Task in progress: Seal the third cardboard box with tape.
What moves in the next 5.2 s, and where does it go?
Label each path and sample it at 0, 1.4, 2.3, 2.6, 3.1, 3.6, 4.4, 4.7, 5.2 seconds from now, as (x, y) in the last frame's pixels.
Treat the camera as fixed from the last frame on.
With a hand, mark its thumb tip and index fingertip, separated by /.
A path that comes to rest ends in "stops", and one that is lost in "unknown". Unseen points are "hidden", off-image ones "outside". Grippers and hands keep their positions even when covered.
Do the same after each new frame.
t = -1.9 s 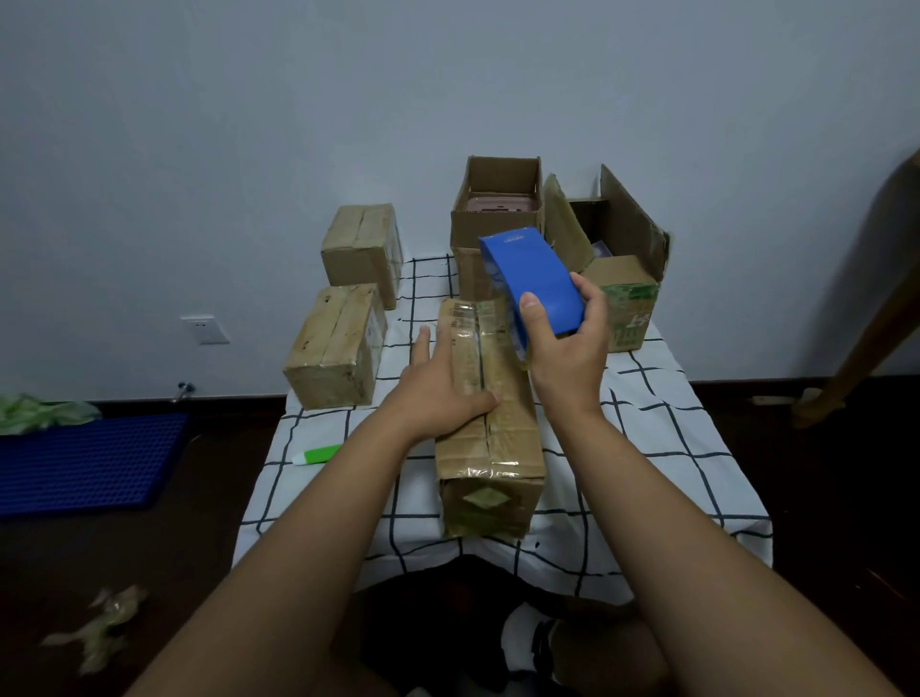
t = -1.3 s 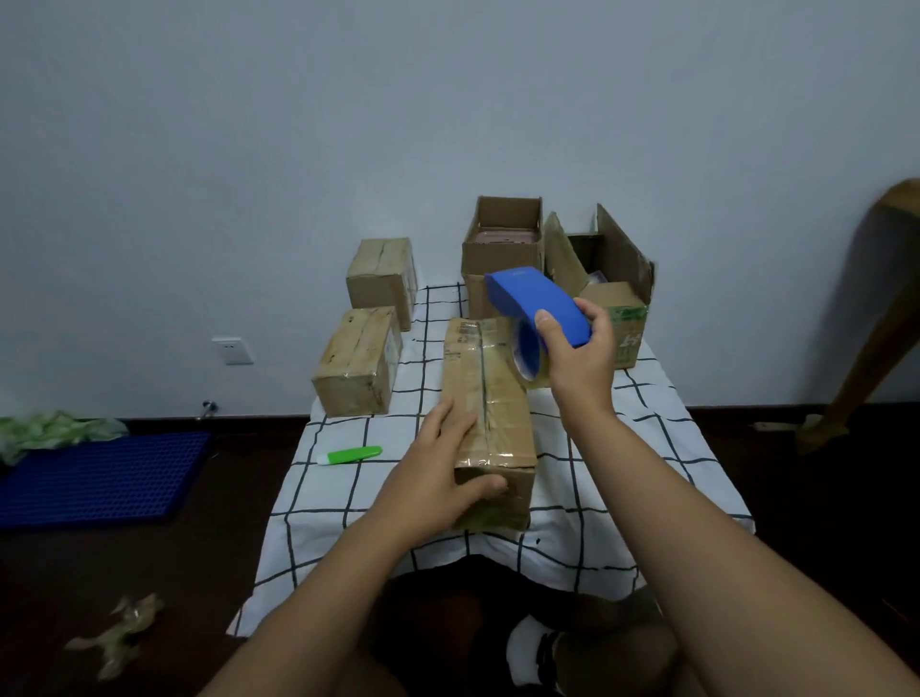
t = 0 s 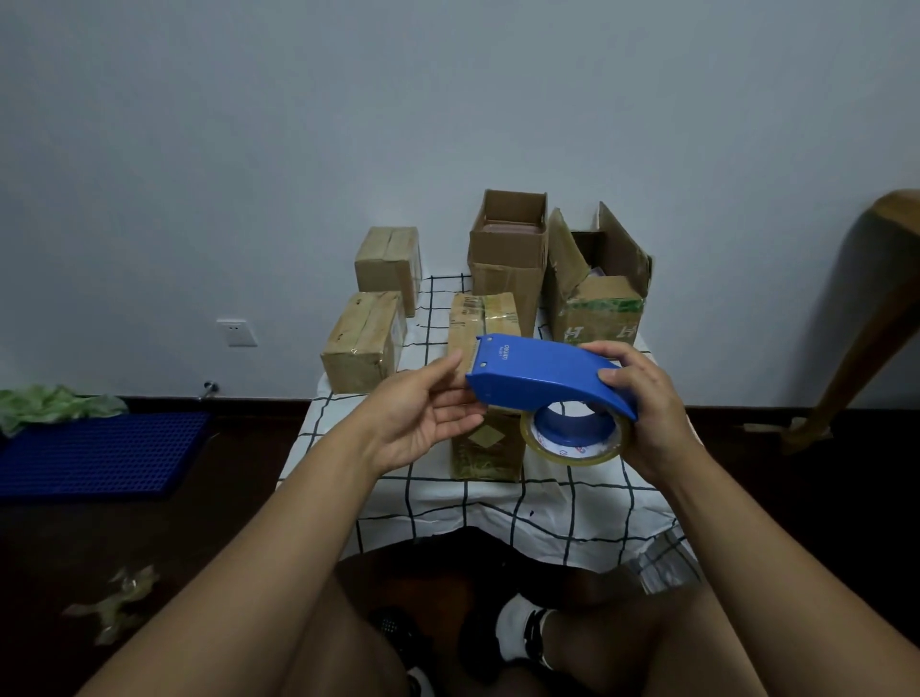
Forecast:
blue tape dispenser: (552, 385) (611, 389) (609, 383) (605, 386) (604, 396) (604, 396) (631, 413) (618, 410) (649, 428)
left hand: (466, 357)/(482, 379) (440, 395)/(447, 397) (443, 402)/(446, 404) (443, 402)/(445, 410) (459, 400)/(449, 413) (503, 438)/(504, 405) (540, 451)/(530, 413) (514, 452)/(519, 412) (481, 447)/(516, 402)
right hand: (600, 378)/(579, 355) (650, 362)/(623, 353) (644, 356)/(618, 349) (639, 358)/(613, 351) (637, 369)/(611, 361) (637, 372)/(614, 362) (647, 381)/(639, 379) (624, 369)/(613, 377) (634, 389)/(635, 406)

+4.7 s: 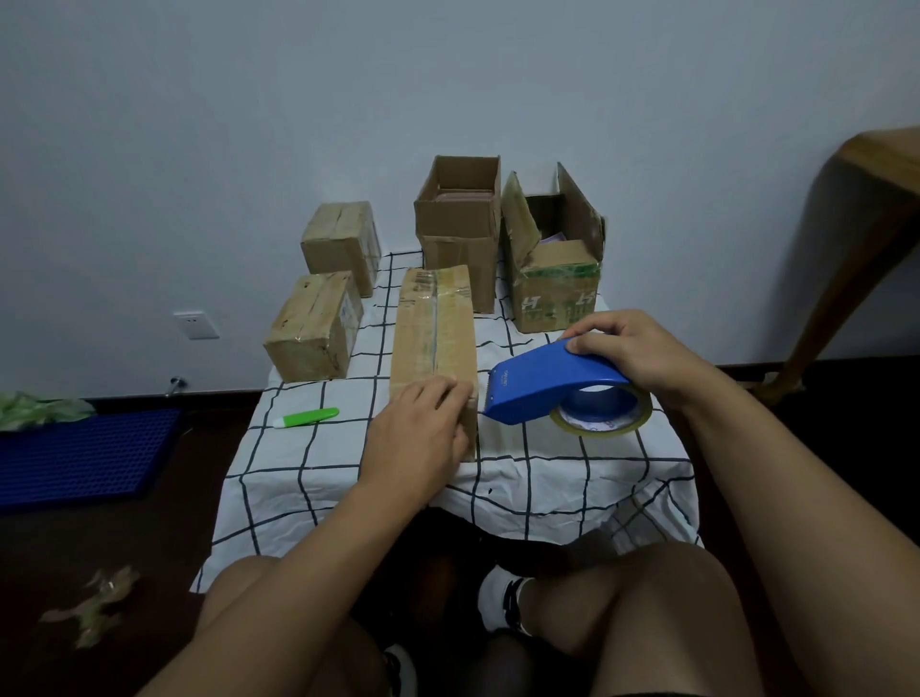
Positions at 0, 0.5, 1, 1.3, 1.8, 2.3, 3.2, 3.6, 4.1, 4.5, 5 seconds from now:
blue tape dispenser: (562, 382) (595, 399) (561, 355) (540, 347) (519, 327) (516, 333) (438, 310) stops
left hand: (458, 433)/(462, 391) (424, 430)/(459, 381) (469, 386)/(463, 393) (482, 397)/(461, 392) (465, 411)/(478, 383) (442, 429)/(466, 402) (388, 396)/(386, 376) (401, 438)/(381, 393) (367, 408)/(390, 400) (388, 397)/(397, 385) (388, 401)/(387, 393)
right hand: (567, 338)/(555, 348) (579, 359)/(581, 377) (580, 312)/(569, 331) (569, 306)/(554, 318) (555, 299)/(542, 301) (549, 304)/(537, 304) (479, 284)/(461, 284) stops

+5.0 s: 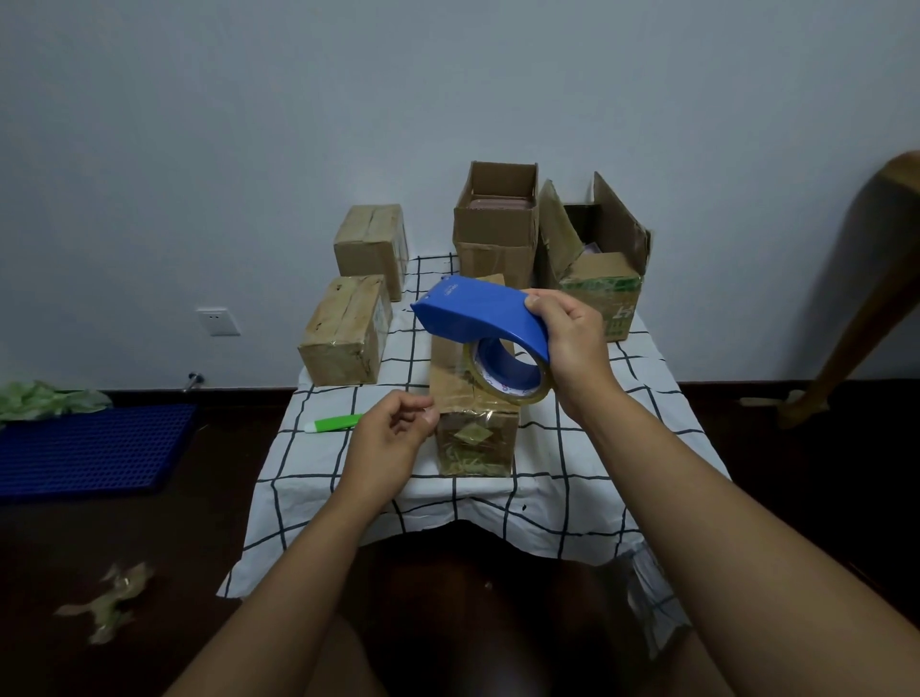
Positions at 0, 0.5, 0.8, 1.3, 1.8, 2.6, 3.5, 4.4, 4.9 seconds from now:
blue tape dispenser: (484, 326) (482, 325) (483, 327) (518, 316) (564, 317) (568, 323) (500, 324) (511, 325) (508, 325)
left hand: (433, 414)/(434, 405) (434, 419)/(431, 413) (435, 418)/(420, 418) (512, 412)/(496, 405) (519, 414)/(531, 407) (521, 421)/(510, 394) (473, 412)/(463, 396) (429, 416)/(438, 382) (440, 428)/(438, 391)
right hand: (530, 300)/(514, 299) (527, 300)/(510, 299) (525, 300)/(510, 300) (564, 299)/(553, 293) (614, 305)/(603, 299) (614, 314)/(604, 308) (549, 308)/(537, 304) (557, 310)/(545, 304) (556, 311)/(543, 304)

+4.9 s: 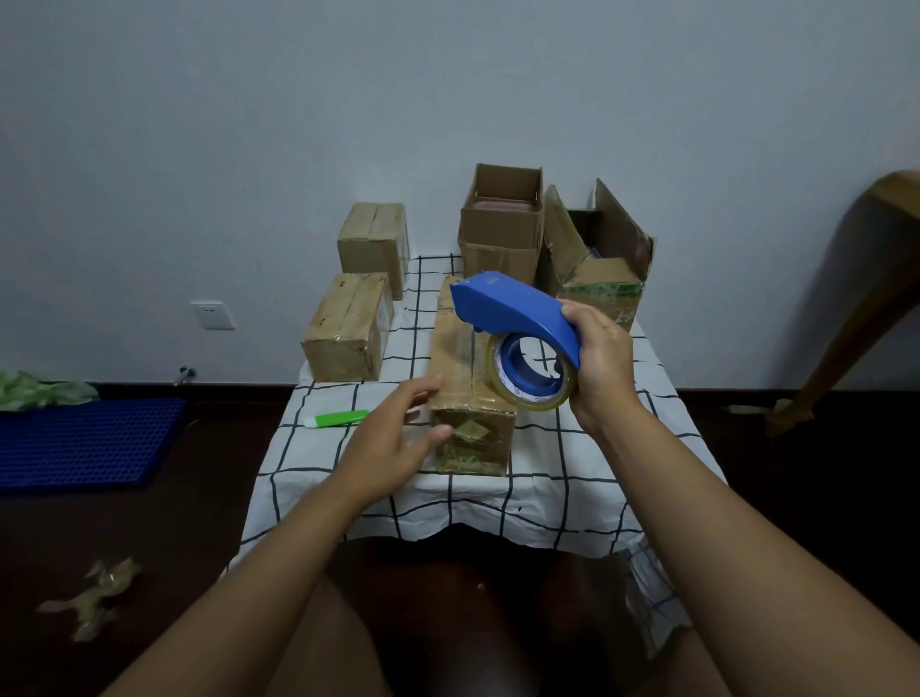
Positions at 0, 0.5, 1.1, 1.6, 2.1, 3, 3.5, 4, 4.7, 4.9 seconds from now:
blue tape dispenser: (517, 325) (516, 325) (617, 301) (618, 286) (616, 285) (584, 306) (560, 337) (566, 354) (541, 379) (535, 380)
long taped cardboard box: (471, 377) (471, 377) (474, 374) (488, 393) (490, 388) (476, 395) (474, 382) stops
left hand: (447, 424)/(446, 389) (435, 409)/(431, 426) (533, 376)/(466, 324) (455, 417)/(488, 319) (579, 391)/(552, 338) (490, 448)/(488, 390) (480, 417)/(490, 388) (444, 343)/(462, 343) (444, 355)/(453, 354) (447, 361)/(452, 363)
right hand: (565, 313)/(553, 305) (564, 308)/(554, 303) (669, 294)/(660, 292) (673, 278)/(663, 272) (671, 276)/(661, 269) (641, 294)/(630, 288) (608, 317)/(593, 310) (610, 330)/(591, 324) (581, 351)/(560, 344) (574, 353)/(554, 346)

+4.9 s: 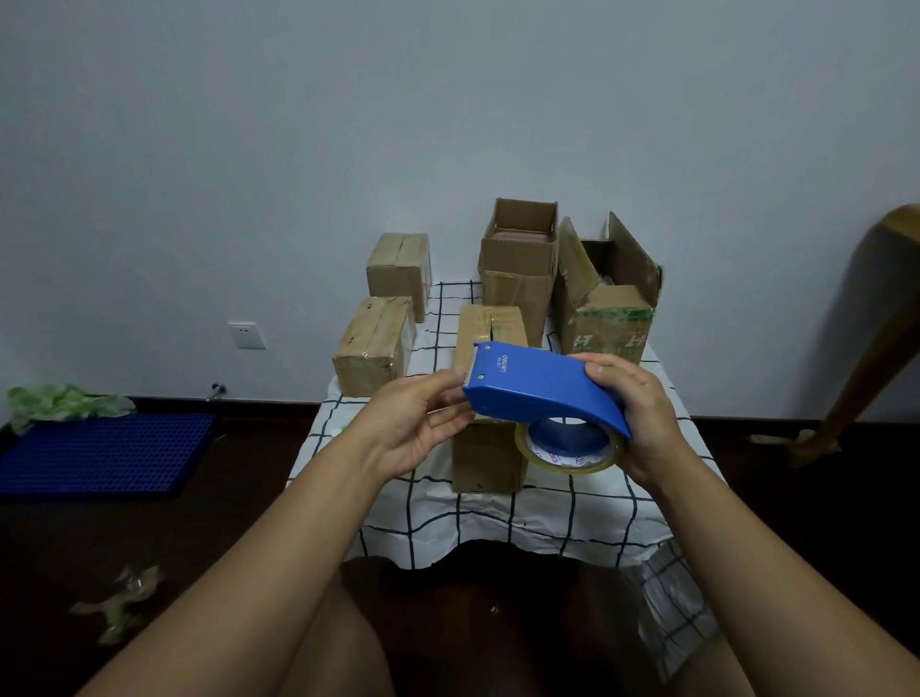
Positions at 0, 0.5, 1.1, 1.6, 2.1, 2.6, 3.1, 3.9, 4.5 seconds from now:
blue tape dispenser: (548, 394) (564, 407) (617, 416) (620, 394) (618, 404) (617, 408) (610, 415) (622, 421) (629, 430)
left hand: (467, 374)/(472, 377) (448, 390)/(450, 384) (447, 394)/(452, 389) (445, 410)/(434, 398) (446, 399)/(445, 386) (448, 410)/(444, 402) (447, 410)/(452, 393) (548, 451)/(524, 422) (522, 462)/(526, 421)
right hand: (584, 370)/(565, 362) (599, 376)/(575, 373) (627, 372)/(615, 373) (631, 349)/(619, 350) (627, 357)/(609, 366) (621, 359)/(603, 365) (622, 370)/(597, 374) (640, 379)/(616, 381) (635, 386)/(623, 398)

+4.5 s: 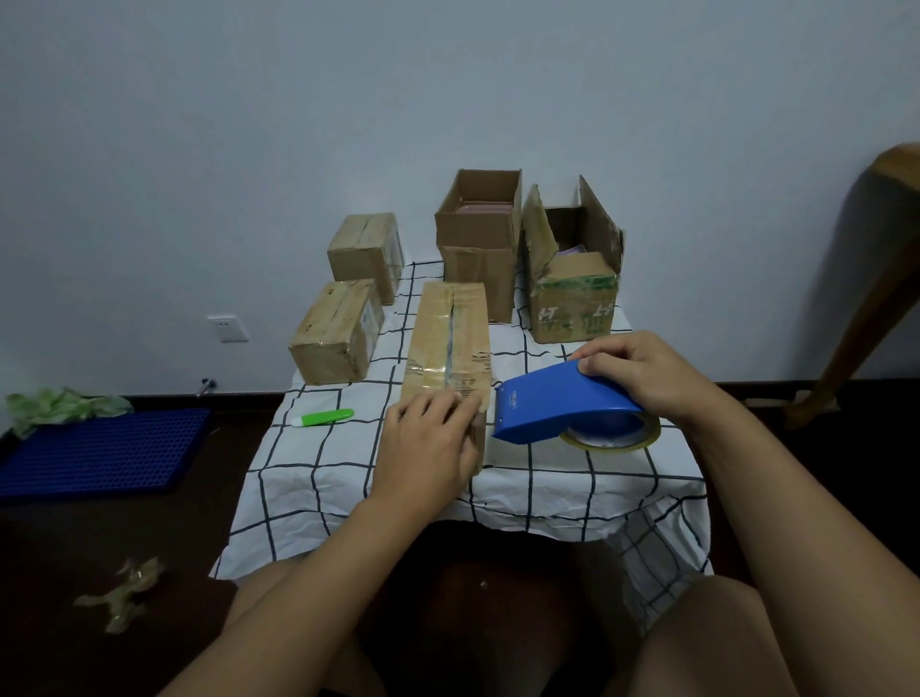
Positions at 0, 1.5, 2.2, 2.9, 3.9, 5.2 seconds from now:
blue tape dispenser: (572, 404) (509, 324) (464, 328) (454, 328) stops
left hand: (466, 443)/(470, 400) (448, 437)/(483, 400) (372, 392)/(401, 400) (390, 396)/(400, 395) (403, 402)/(404, 423) (403, 398)/(395, 438)
right hand: (578, 358)/(563, 371) (553, 300)/(539, 298) (505, 302)/(488, 303) (496, 300)/(478, 302) stops

